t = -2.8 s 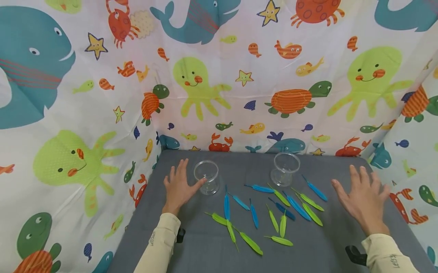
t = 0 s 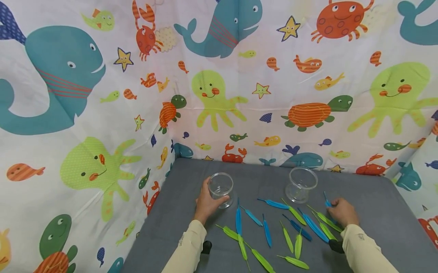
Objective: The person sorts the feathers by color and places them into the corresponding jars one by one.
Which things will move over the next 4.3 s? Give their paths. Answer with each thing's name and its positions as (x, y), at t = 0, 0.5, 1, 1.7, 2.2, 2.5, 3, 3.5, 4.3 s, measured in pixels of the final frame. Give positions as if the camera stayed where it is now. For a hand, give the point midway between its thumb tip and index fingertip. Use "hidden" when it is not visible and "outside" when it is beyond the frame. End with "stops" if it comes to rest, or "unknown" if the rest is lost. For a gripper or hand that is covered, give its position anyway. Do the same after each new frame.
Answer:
blue feather: (329, 204) (329, 205) (333, 195) (323, 180) (283, 175) (260, 175) (237, 175) (228, 180) (222, 195)
right hand: (331, 206) (331, 205) (333, 196) (322, 177) (283, 172) (262, 172) (238, 171) (229, 175) (227, 178)

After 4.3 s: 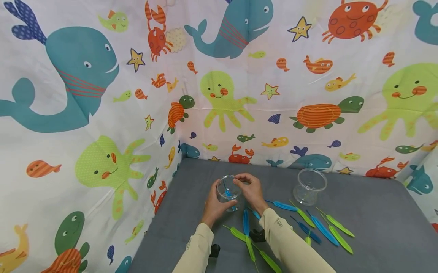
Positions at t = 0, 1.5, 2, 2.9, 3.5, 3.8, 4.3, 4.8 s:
blue feather: (324, 230) (324, 230) (324, 230) (324, 230) (319, 222) (318, 221) (319, 208) (301, 194)
right hand: (235, 178) (314, 200) (322, 207) (322, 223) (320, 225) (321, 223) (320, 210) (299, 193)

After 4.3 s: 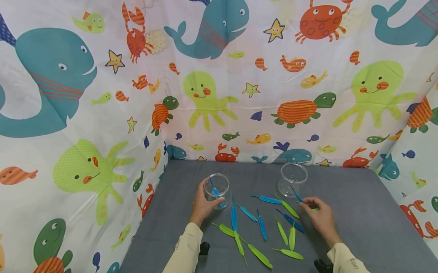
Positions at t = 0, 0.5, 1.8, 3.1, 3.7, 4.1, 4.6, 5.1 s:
blue feather: (299, 199) (282, 186) (224, 173) (217, 189) stops
right hand: (302, 201) (282, 186) (224, 172) (240, 178) (259, 185) (267, 188) (269, 193) (267, 199)

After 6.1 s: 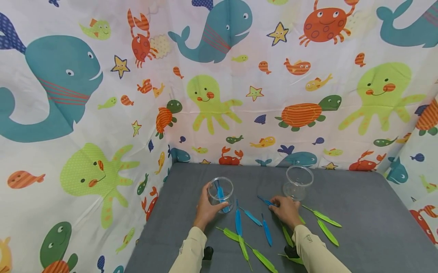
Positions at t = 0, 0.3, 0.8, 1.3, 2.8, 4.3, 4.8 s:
blue feather: (269, 203) (267, 198) (258, 186) (241, 178) (222, 194) hidden hidden
right hand: (271, 204) (269, 198) (257, 184) (241, 175) (228, 181) (290, 206) (290, 216)

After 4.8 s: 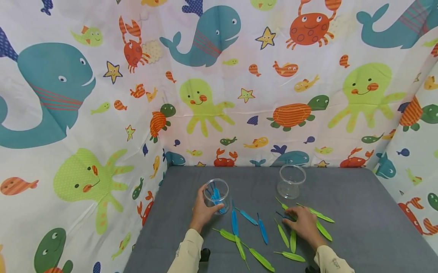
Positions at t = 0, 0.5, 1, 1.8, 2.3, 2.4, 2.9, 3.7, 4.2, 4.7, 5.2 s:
dark blue feather: (287, 218) (289, 219) (286, 219) (277, 199) (260, 189) (255, 187) (238, 182) (221, 185) (216, 193) stops
right hand: (284, 214) (287, 220) (286, 217) (277, 198) (260, 185) (255, 183) (238, 177) (220, 180) (225, 179) (244, 184) (259, 197)

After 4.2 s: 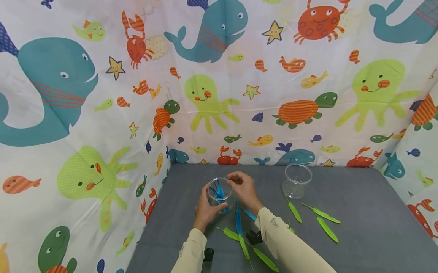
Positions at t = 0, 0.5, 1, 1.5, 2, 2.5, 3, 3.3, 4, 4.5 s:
blue feather: (267, 231) (267, 231) (267, 231) (267, 231) (267, 231) (268, 230) (268, 228) (265, 223) (260, 199) (242, 180)
right hand: (229, 178) (249, 183) (263, 196) (268, 205) (267, 215) (266, 225) (265, 227) (268, 222) (261, 200) (243, 179)

